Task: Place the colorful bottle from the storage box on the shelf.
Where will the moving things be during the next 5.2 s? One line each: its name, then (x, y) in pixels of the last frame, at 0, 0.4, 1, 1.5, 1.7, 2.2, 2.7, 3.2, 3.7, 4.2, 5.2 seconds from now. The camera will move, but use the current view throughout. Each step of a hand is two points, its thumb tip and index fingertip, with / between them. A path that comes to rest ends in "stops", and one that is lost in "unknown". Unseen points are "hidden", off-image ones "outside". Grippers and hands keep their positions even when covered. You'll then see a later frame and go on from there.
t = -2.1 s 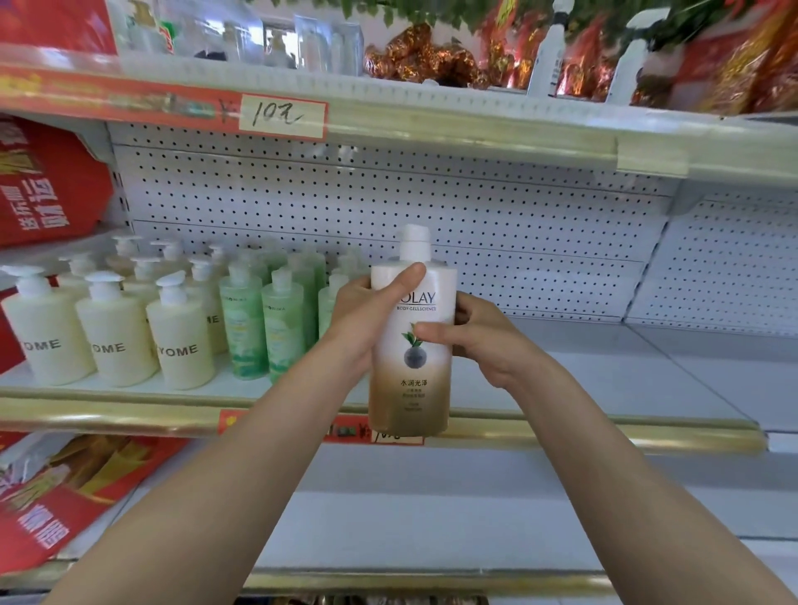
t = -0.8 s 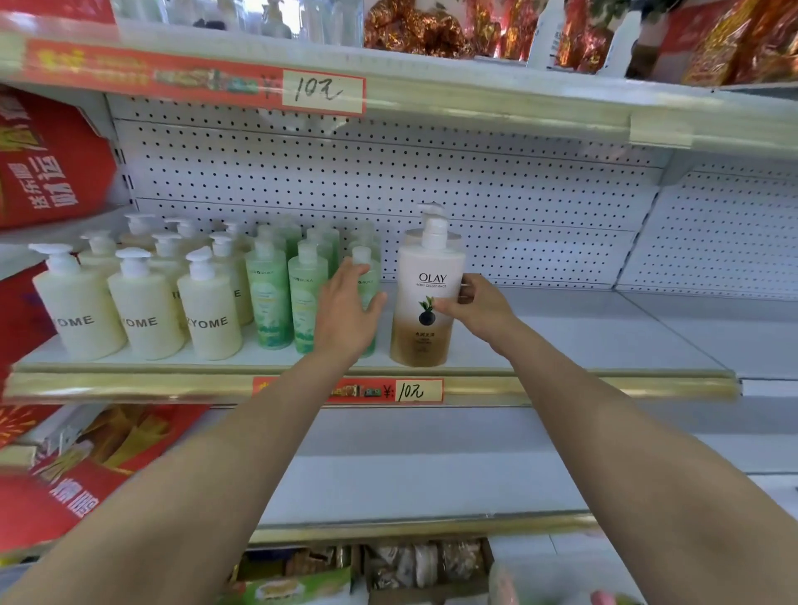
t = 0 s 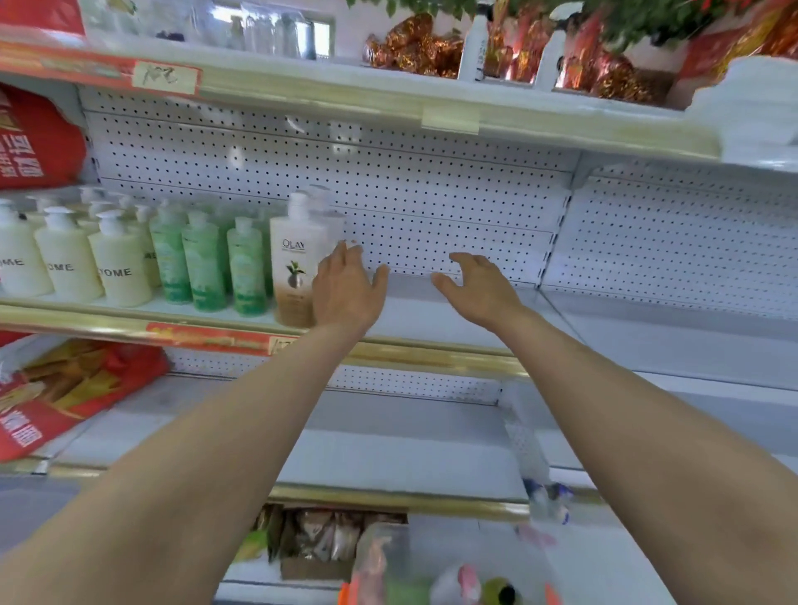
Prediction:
white and purple Lux bottle: hidden outside outside outside outside outside outside (498, 477) (436, 305) (374, 268) (367, 250)
magenta Lux pump bottle: hidden outside outside outside outside outside outside (444, 528) (363, 417) (315, 381) (384, 313)
left hand: (382, 264)/(356, 246) (437, 380)/(412, 362) outside/(420, 592) outside outside outside (454, 567)/(439, 571) (461, 430)/(447, 450) (379, 318)/(376, 348) (329, 296)/(333, 321) (393, 229)/(395, 254)
right hand: (435, 271)/(452, 252) (491, 371)/(503, 353) (470, 590)/(477, 582) outside/(475, 599) outside outside (505, 590)/(500, 582) (499, 395)/(494, 406) (443, 220)/(440, 238) (374, 208)/(376, 216) (402, 245)/(391, 272)

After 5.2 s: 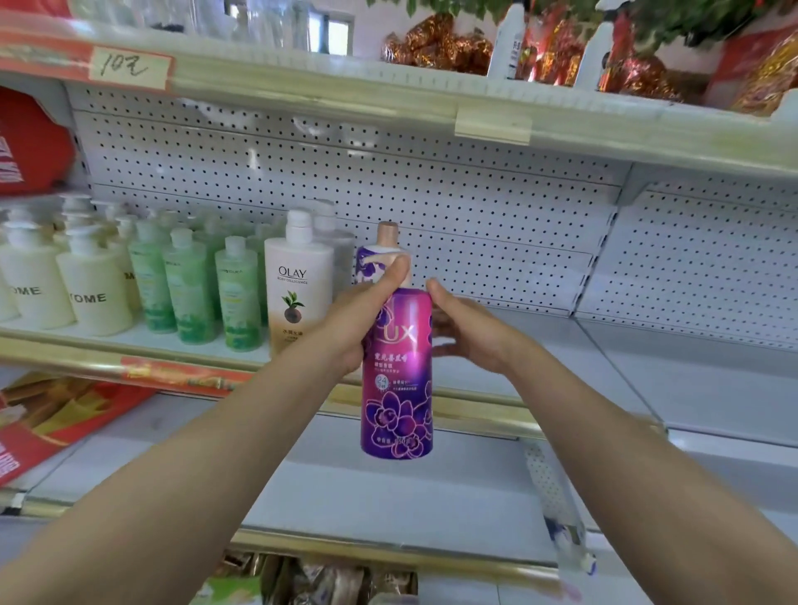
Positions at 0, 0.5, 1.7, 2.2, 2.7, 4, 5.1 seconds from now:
magenta Lux pump bottle: (398, 369) (459, 320) (444, 317) (439, 311) stops
left hand: (413, 264)/(414, 291) (473, 223)/(451, 249) (397, 290)/(395, 258) (449, 288)/(424, 253) (534, 420)/(493, 395) outside outside
right hand: (423, 283)/(407, 309) (463, 314)/(459, 294) (444, 317)/(450, 306) (516, 291)/(531, 263) (597, 419)/(597, 383) outside outside

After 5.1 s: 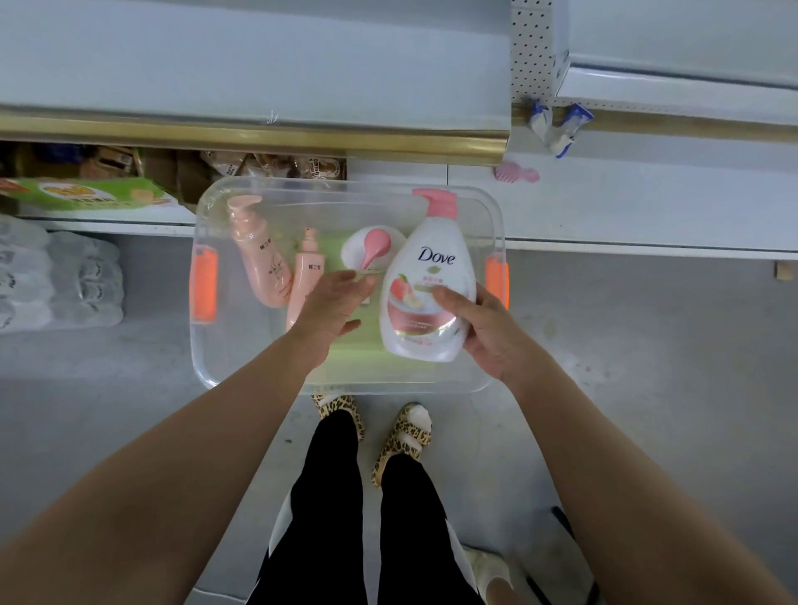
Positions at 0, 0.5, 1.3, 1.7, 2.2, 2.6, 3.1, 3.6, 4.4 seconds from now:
white Dove bottle with pink pump: (428, 287) (451, 253) (465, 289) hidden hidden hidden hidden hidden hidden
white Dove bottle with pink pump: (370, 250) (376, 249) (341, 284) (213, 203) hidden hidden hidden hidden hidden
left hand: (378, 277)/(364, 277) (380, 281)/(361, 234) (324, 267)/(352, 267) (169, 207)/(253, 173) unknown
right hand: (432, 295)/(427, 281) (467, 264)/(449, 258) (476, 260)/(451, 249) unknown

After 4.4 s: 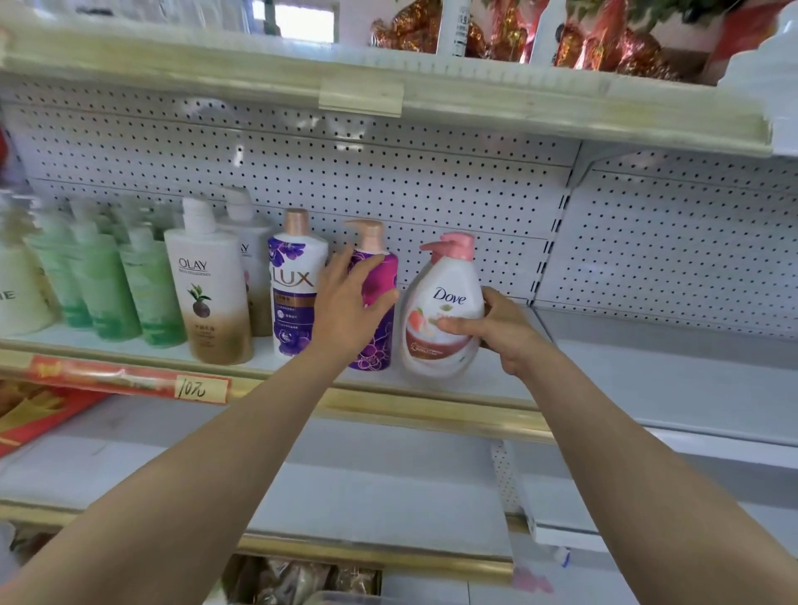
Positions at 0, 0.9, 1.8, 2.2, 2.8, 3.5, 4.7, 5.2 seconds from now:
left hand: (395, 289)/(378, 251) (392, 309)/(371, 256) (387, 498)/(360, 464) outside outside outside outside outside
right hand: (437, 327)/(454, 299) (448, 323)/(481, 277) (458, 488)/(469, 451) outside outside outside outside outside

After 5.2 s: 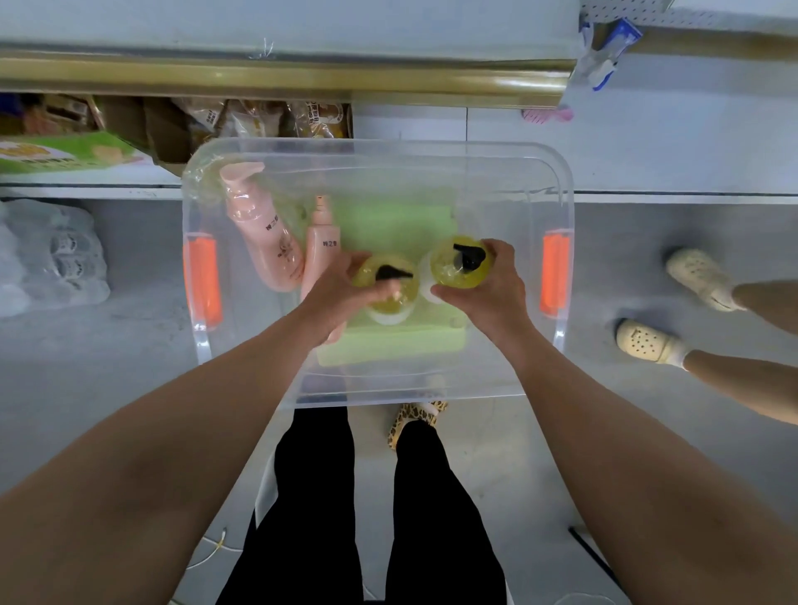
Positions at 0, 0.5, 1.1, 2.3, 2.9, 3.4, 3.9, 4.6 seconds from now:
yellow bottle with black pump: (387, 288) (356, 317) (324, 336) hidden hidden hidden hidden hidden
yellow bottle with black pump: (455, 267) (452, 277) (575, 151) hidden hidden hidden hidden hidden
left hand: (402, 287)/(376, 263) (336, 240)/(367, 264) outside/(350, 227) unknown
right hand: (436, 289)/(478, 245) (459, 263)/(461, 245) unknown

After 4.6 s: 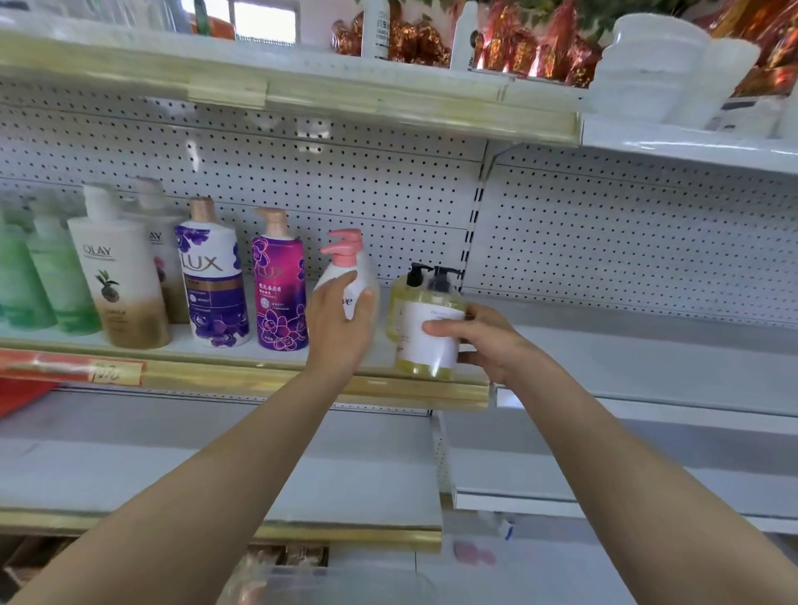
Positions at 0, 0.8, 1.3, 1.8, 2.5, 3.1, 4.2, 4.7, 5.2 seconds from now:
yellow bottle with black pump: (430, 333) (410, 330) stops
slim pale pink pump bottle: outside outside outside outside outside outside outside outside (347, 537)
slim pale pink pump bottle: outside outside outside outside outside (265, 602) outside (354, 594) outside
left hand: (367, 287)/(356, 270) (363, 323)/(361, 289) (364, 324)/(352, 290) (335, 425)/(313, 390) outside outside outside outside (362, 570)/(345, 549)
right hand: (424, 332)/(432, 314) (399, 342)/(420, 307) (411, 331)/(448, 294) (395, 413)/(418, 380) outside outside outside outside (423, 507)/(421, 519)

